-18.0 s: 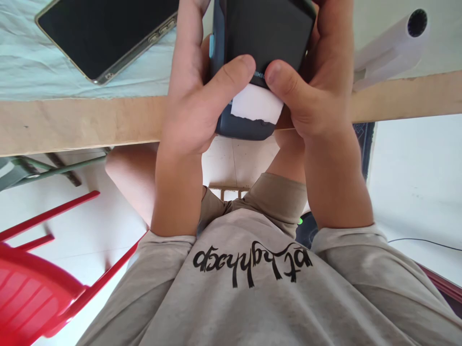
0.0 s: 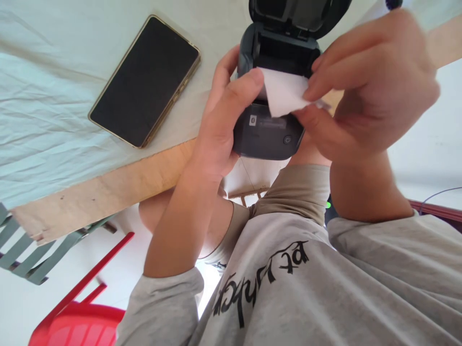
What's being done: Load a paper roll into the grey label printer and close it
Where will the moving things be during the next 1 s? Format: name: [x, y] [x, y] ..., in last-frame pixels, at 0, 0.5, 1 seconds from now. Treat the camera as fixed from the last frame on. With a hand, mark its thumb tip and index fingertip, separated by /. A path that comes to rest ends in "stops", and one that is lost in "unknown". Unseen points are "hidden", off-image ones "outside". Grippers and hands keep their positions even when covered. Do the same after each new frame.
left hand: [253, 68]/[256, 54] [275, 126]/[258, 46] [282, 94]/[263, 48]
right hand: [298, 114]/[299, 95] [359, 35]/outside [300, 107]/[307, 13]

